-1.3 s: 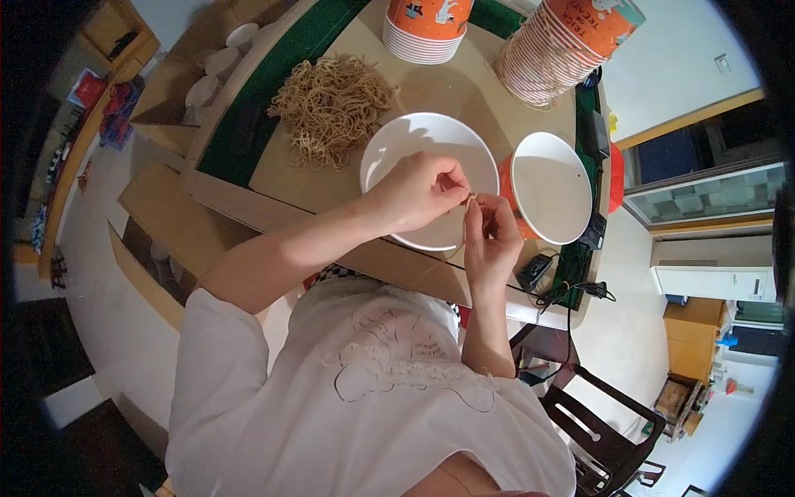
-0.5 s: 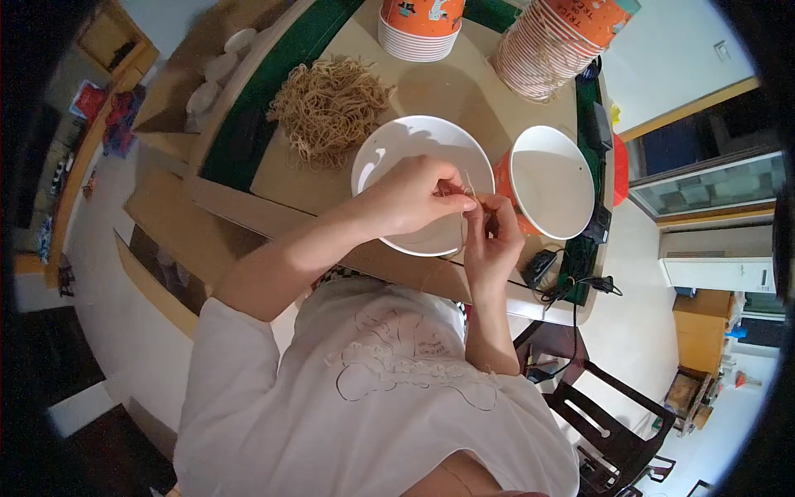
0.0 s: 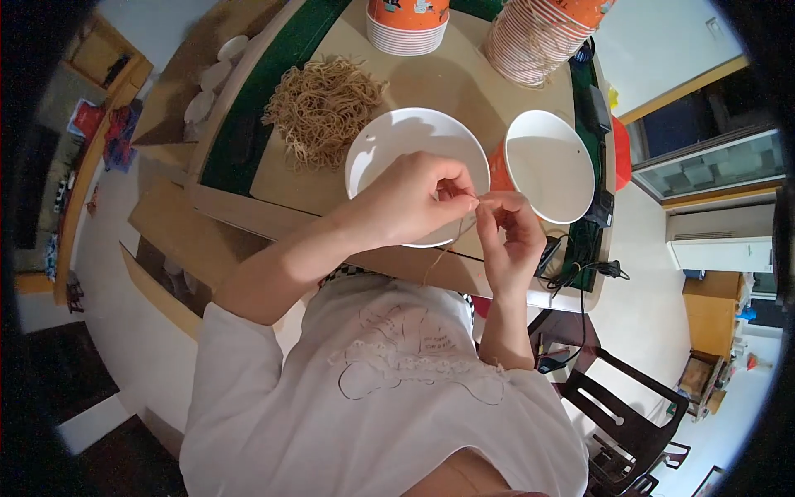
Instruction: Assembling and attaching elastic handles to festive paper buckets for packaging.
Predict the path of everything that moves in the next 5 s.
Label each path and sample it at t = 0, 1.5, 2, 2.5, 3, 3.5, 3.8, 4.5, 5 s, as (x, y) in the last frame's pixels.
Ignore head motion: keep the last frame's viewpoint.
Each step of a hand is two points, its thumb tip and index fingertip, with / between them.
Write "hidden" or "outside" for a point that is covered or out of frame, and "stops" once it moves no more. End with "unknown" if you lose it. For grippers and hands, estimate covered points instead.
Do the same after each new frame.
orange paper bucket with white interior: (417, 174) (415, 171) (418, 159) (416, 161) (390, 143) stops
tan twine strand: (455, 239) (410, 179) (405, 211) (377, 242) (405, 194) (406, 215) (413, 187) (449, 213) (453, 224)
left hand: (470, 205)/(464, 203) (334, 228)/(340, 224) (370, 203)/(379, 206) (368, 206)/(370, 204) (415, 233)/(419, 225) (386, 232)/(390, 225) (443, 235)/(459, 201) (422, 219)/(432, 213) (443, 216)/(442, 211)
right hand: (478, 210)/(485, 204) (466, 108)/(455, 99) (465, 83)/(456, 62) (423, 257)/(415, 249) (426, 249)/(418, 235) (471, 229)/(471, 203) (459, 247)/(484, 193) (473, 255)/(481, 210) (446, 233)/(458, 205)

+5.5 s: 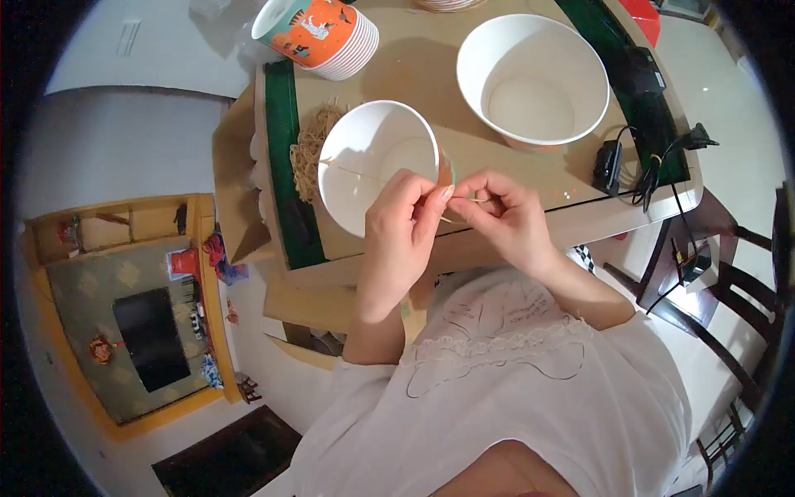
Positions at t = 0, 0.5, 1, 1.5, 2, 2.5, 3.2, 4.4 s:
orange paper bucket with white interior: (383, 165) (383, 165) (382, 166) (384, 165) (387, 160) (387, 161) (390, 150) (394, 146)
tan twine strand: (452, 214) (450, 210) (438, 217) (435, 226) (439, 226) (423, 162) (439, 186) (432, 168)
left hand: (445, 190)/(434, 200) (439, 199)/(436, 198) (423, 179)/(427, 164) (423, 188)/(429, 171) (431, 182)/(434, 176) (412, 158)/(410, 156) (441, 207)/(429, 181) (407, 194)/(422, 192)
right hand: (457, 203)/(457, 199) (458, 208)/(458, 203) (455, 179)/(460, 179) (451, 183)/(453, 184) (453, 184)/(457, 182) (438, 166)/(439, 150) (434, 157)/(438, 153) (439, 163)/(440, 162)

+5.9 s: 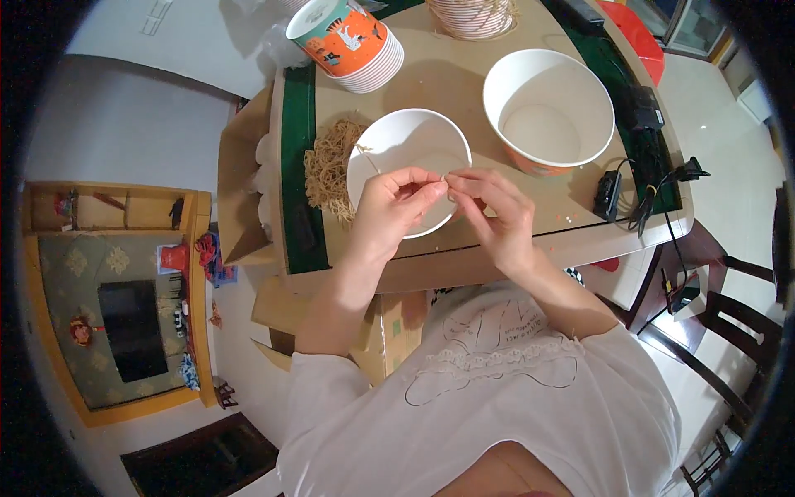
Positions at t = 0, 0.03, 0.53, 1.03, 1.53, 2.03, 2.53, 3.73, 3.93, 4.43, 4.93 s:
orange paper bucket with white interior: (410, 169) (410, 169) (410, 169) (409, 169) (411, 175) (408, 207) (409, 196) (437, 223) (430, 215) (442, 233) (427, 215)
tan twine strand: (445, 180) (445, 180) (447, 185) (445, 183) (441, 179) (438, 177) (443, 177) (384, 157) (378, 190) (365, 210) (353, 229)
left hand: (441, 187)/(441, 186) (440, 188)/(440, 187) (438, 190)/(443, 175) (435, 185)/(438, 176) (431, 178)/(432, 171) (427, 173)/(425, 170) (433, 176)/(429, 170) (358, 182)/(362, 172) (352, 203)/(361, 201) (387, 221)/(409, 216) (333, 178)/(352, 167)
right hand: (456, 196)/(456, 179) (456, 196)/(456, 179) (453, 190)/(456, 185) (451, 191)/(455, 187) (446, 189)/(453, 189) (446, 189)/(446, 179) (450, 184)/(449, 173) (477, 146)/(476, 140) (476, 163)/(473, 158) (477, 211)/(468, 201) (458, 146)/(450, 151)

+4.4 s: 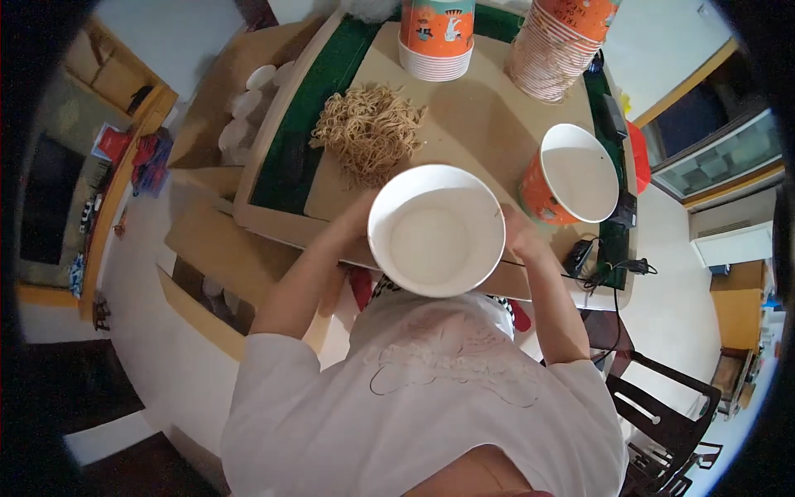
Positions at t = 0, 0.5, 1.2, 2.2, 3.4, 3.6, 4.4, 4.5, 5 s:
orange paper bucket with white interior: (436, 230) (446, 204) outside (576, 10) stops
orange paper bucket with white interior: (571, 175) (571, 175) (571, 175) (567, 176) (513, 157) stops
tan twine strand: (395, 174) (376, 186) hidden hidden hidden hidden hidden hidden hidden
tan twine strand: hidden hidden hidden hidden hidden hidden (351, 93) (348, 69) (347, 10)
left hand: (402, 195)/(417, 201) (387, 129)/(401, 131) outside (407, 112)/(406, 102) (369, 129)/(365, 126) (359, 119)/(356, 118) (351, 71)/(342, 73) (351, 46)/(348, 49) unknown
right hand: (481, 223)/(469, 213) (509, 165)/(492, 166) outside (595, 159)/(594, 146) unknown

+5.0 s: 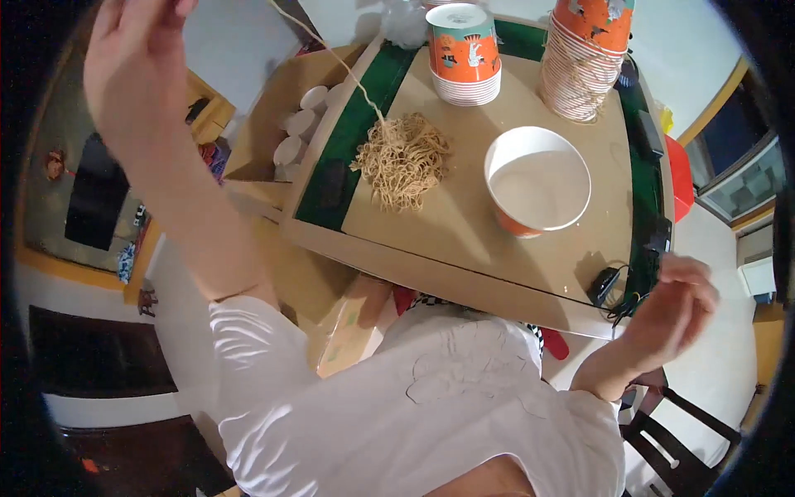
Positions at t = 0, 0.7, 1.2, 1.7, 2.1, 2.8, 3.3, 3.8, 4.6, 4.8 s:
orange paper bucket with white interior: (537, 181) (537, 181) (537, 181) (537, 181) (537, 181) (533, 178) (521, 177) (516, 168) (515, 179) (522, 181)
tan twine strand: (342, 60) (403, 191) (486, 241) (487, 246) (525, 267) (569, 246) (542, 219) (537, 218) (518, 229) (522, 226)
left hand: outside (205, 124)/(213, 120) (419, 240)/(421, 241) (469, 250)/(467, 242) (416, 197)/(415, 194) (473, 199)/(503, 185) (506, 194)/(520, 180) (501, 205)/(515, 187) (496, 189)/(503, 181) (489, 182)/(495, 175)
right hand: (683, 293)/(684, 278) (451, 230)/(449, 220) (480, 287)/(480, 258) (499, 287)/(498, 284) (552, 276)/(546, 275) (569, 247)/(566, 249) (546, 227)/(548, 227) stops

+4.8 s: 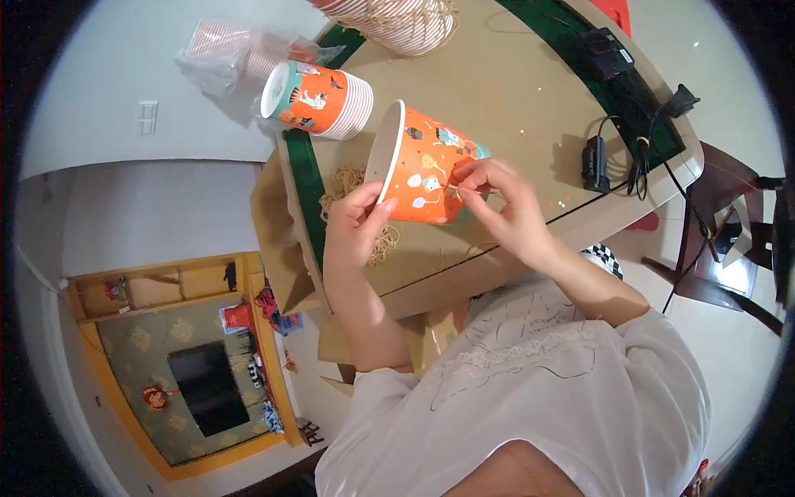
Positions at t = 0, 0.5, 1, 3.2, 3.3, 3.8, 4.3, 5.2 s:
orange paper bucket with white interior: (422, 165) (417, 176) (411, 171) (432, 181) (441, 176) (439, 172) (439, 171) (433, 168)
tan twine strand: (445, 211) (447, 212) (447, 212) (448, 249) (465, 219) (461, 211) (467, 193) (462, 201)
left hand: (391, 201)/(394, 188) (437, 197)/(429, 183) (442, 196)/(435, 177) (454, 179)/(466, 179) (465, 177)/(476, 178) (472, 202)/(460, 205) (472, 197)/(461, 197) (452, 177)/(464, 182)
right hand: (465, 193)/(473, 193) (462, 214)/(470, 209) (461, 216)/(467, 213) (441, 213)/(429, 210) (452, 172)/(446, 165) (465, 168)/(461, 162) (469, 176)/(463, 170) (477, 180)/(467, 172)

